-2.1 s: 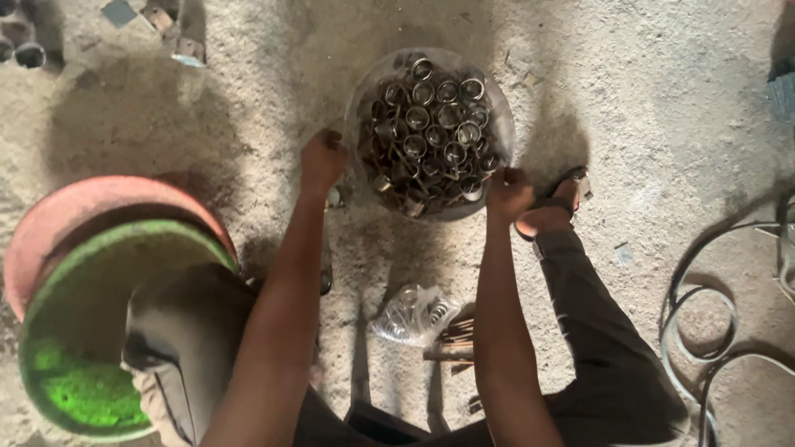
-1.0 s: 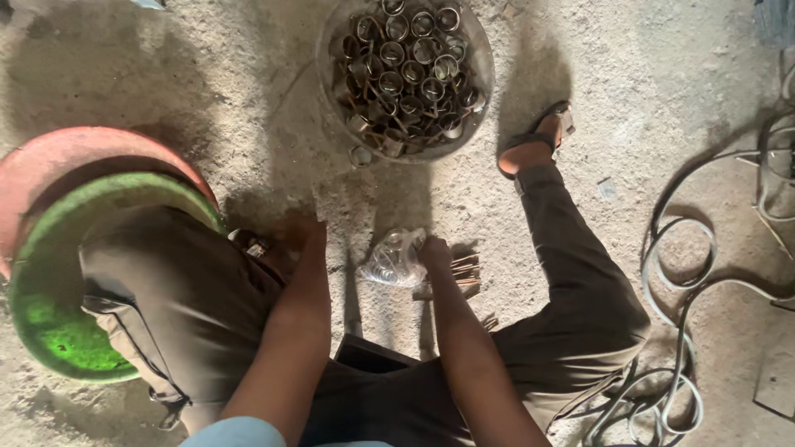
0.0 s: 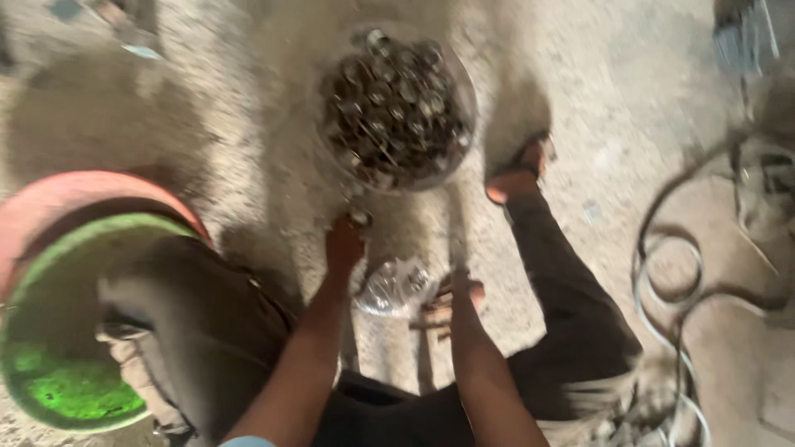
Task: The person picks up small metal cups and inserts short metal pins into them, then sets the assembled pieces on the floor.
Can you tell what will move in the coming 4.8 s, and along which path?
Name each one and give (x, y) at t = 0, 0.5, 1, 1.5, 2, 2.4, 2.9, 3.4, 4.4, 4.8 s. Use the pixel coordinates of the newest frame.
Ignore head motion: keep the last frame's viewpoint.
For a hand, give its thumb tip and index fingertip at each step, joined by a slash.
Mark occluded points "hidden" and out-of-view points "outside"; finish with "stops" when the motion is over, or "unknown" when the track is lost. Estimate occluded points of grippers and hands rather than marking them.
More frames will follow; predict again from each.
small metal cup: (360, 220) (361, 206) (390, 162) (390, 155) (398, 168) (376, 127) (347, 124) (375, 148) (387, 156) (375, 142)
short metal pin: hidden hidden hidden hidden hidden (404, 150) (389, 170) (392, 177) (394, 175) (386, 162)
left hand: (361, 234)/(357, 218) (371, 210)/(367, 205) (387, 171)/(389, 122) (385, 179)/(390, 149) (387, 195)/(402, 163) (366, 136)/(362, 117) (349, 153)/(349, 133) (368, 178)/(378, 163) (378, 184)/(387, 165) (373, 171)/(382, 150)
right hand: (461, 262)/(466, 268) (463, 214)/(473, 216) (472, 202)/(487, 196) (472, 190)/(489, 181) (406, 163)/(401, 138) (431, 160)/(426, 146) (401, 178)/(402, 162) (398, 189)/(400, 175) (409, 200)/(403, 178) (396, 192)/(394, 168)

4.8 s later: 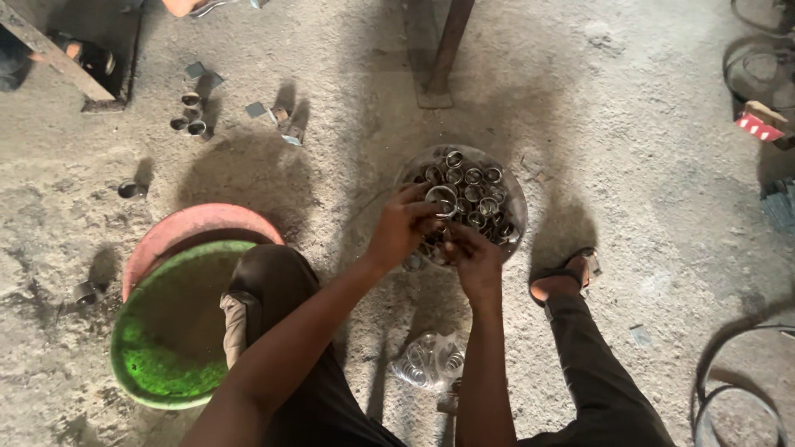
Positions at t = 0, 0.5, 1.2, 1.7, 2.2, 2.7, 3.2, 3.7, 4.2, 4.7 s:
small metal cup: (441, 201) (423, 239) (469, 189) (452, 159) hidden hidden hidden hidden hidden hidden
small metal cup: (411, 257) (411, 257) (411, 257) (411, 257) (411, 257) (411, 257) (413, 243) (456, 240) (486, 218) (469, 208)
short metal pin: (445, 222) (429, 252) hidden hidden hidden hidden hidden hidden hidden hidden
left hand: (435, 222)/(445, 208) (413, 251)/(424, 247) (379, 181)/(374, 165) (372, 196)/(367, 178) (403, 238)/(401, 224) (403, 252)/(407, 230) (416, 247)/(406, 250) (451, 254)/(448, 247) (471, 239)/(492, 208) (473, 223)/(465, 214)
right hand: (448, 246)/(450, 228) (432, 245)/(431, 242) (474, 185)/(476, 181) (450, 175)/(444, 163) (498, 220)/(500, 215) (465, 325)/(470, 326) (447, 342)/(456, 335) (482, 264)/(486, 264) (482, 232)/(496, 230) (487, 223)/(492, 214)

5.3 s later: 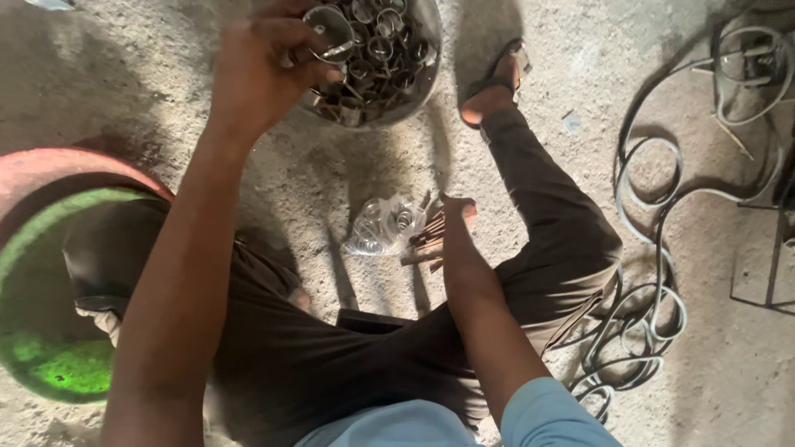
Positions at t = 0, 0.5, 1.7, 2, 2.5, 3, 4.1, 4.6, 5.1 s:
small metal cup: (328, 34) (286, 45) (252, 7) (250, 8) (280, 7) (382, 50) (340, 106) (424, 13) hidden
short metal pin: hidden hidden (358, 63) (348, 60) (346, 63) (367, 63) (331, 119) (436, 41) hidden
shiny metal ring: (333, 50) (341, 47) (305, 7) (298, 5) (301, 5) (344, 31) (319, 107) (430, 36) hidden
left hand: (337, 71)/(323, 46) (333, 70)/(326, 45) (311, 36)/(300, 14) (300, 26)/(298, 7) (307, 27)/(290, 12) (348, 63)/(348, 48) (308, 122)/(317, 86) (262, 29)/outside (277, 51)/(281, 31)
right hand: (435, 187)/(441, 185) (428, 190)/(432, 187) (383, 101)/(384, 90) (371, 105)/(376, 104) (367, 105)/(379, 117) (386, 94)/(387, 88) (327, 117)/(324, 107) (435, 36)/(443, 37) (411, 34)/(425, 31)

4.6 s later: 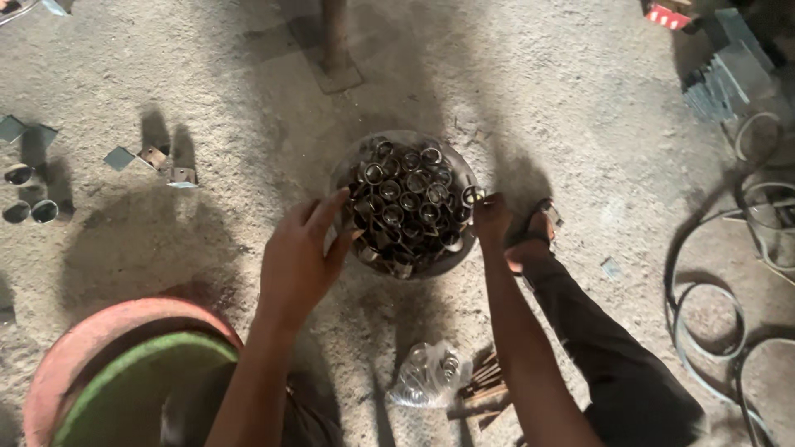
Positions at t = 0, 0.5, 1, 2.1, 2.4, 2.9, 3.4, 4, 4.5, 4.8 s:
green plastic basin: (147, 413) (147, 413) (147, 413) outside outside outside (138, 379) outside (107, 289) outside
pink plastic basin: (128, 335) (128, 335) (128, 335) outside outside stops
left hand: (347, 232)/(341, 188) (354, 242)/(358, 225) (122, 290)/(95, 278) outside outside outside outside outside (21, 372)/(6, 339) outside
right hand: (478, 197)/(485, 198) (457, 197)/(469, 194) (462, 243)/(463, 242) (438, 254)/(439, 244) (432, 259)/(432, 248) (439, 276)/(438, 266) (423, 273)/(419, 264) (429, 264)/(430, 255) (434, 253)/(435, 243) (442, 247)/(445, 239)

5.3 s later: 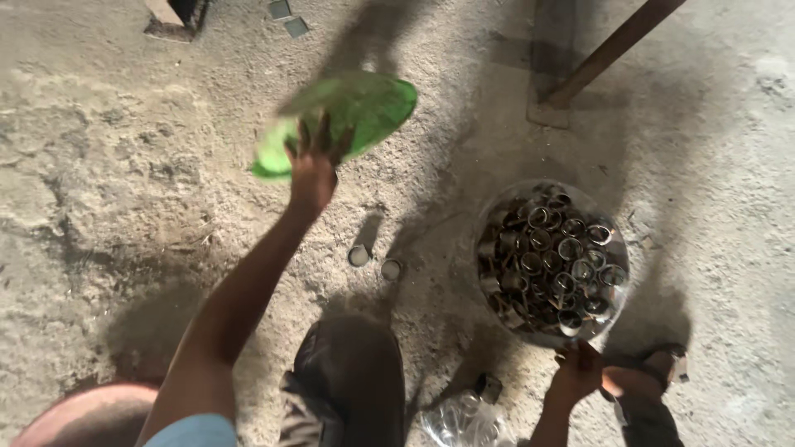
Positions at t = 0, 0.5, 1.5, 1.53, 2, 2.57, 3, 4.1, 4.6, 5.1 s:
green plastic basin: (338, 122) (409, 180) (449, 248) (447, 251) (428, 165) (435, 270) (318, 220) (293, 133) (357, 155) (314, 218)
left hand: (318, 151)/(353, 127) (328, 224)/(368, 195) (418, 261)/(451, 244) (413, 265)/(447, 247) (359, 193)/(397, 173) (397, 305)/(424, 269) (282, 261)/(271, 219) (221, 173)/(225, 140) (308, 177)/(333, 156) (260, 254)/(252, 239)
right hand: (574, 342)/(581, 337) (592, 351)/(599, 345) (623, 388)/(631, 384) (622, 384)/(629, 381) (613, 364)/(622, 361) (623, 366)/(634, 362) (607, 352)/(619, 349) (578, 346)/(583, 343) (555, 336)/(562, 334) (493, 332)/(497, 319)

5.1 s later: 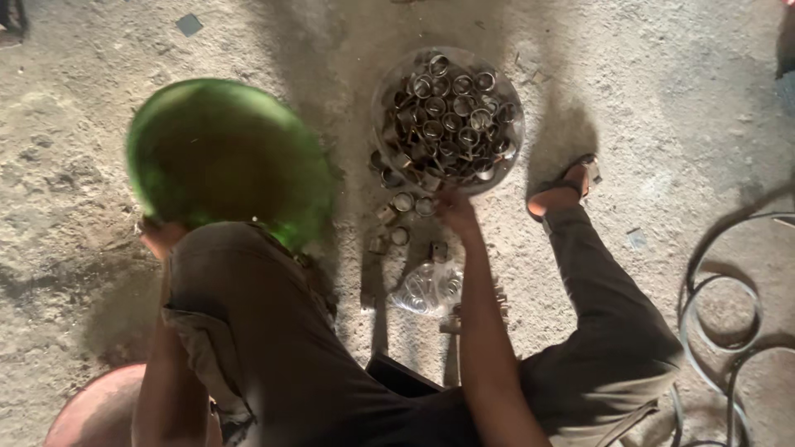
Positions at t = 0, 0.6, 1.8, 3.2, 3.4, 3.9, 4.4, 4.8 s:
green plastic basin: (230, 168) (203, 196) stops
left hand: (190, 221)/(175, 210) (71, 186)/(25, 175) (292, 43)/(263, 15) (308, 43)/(278, 5) (315, 40)/(286, 0) (326, 50)/(297, 15) (326, 47)/(298, 13) (333, 43)/(304, 10)
right hand: (439, 205)/(440, 193) (381, 238)/(382, 227) (386, 226)/(391, 213) (369, 185)/(387, 170) (375, 200)/(391, 185) (376, 206)/(385, 187) (388, 216)/(388, 207) (421, 224)/(428, 208)

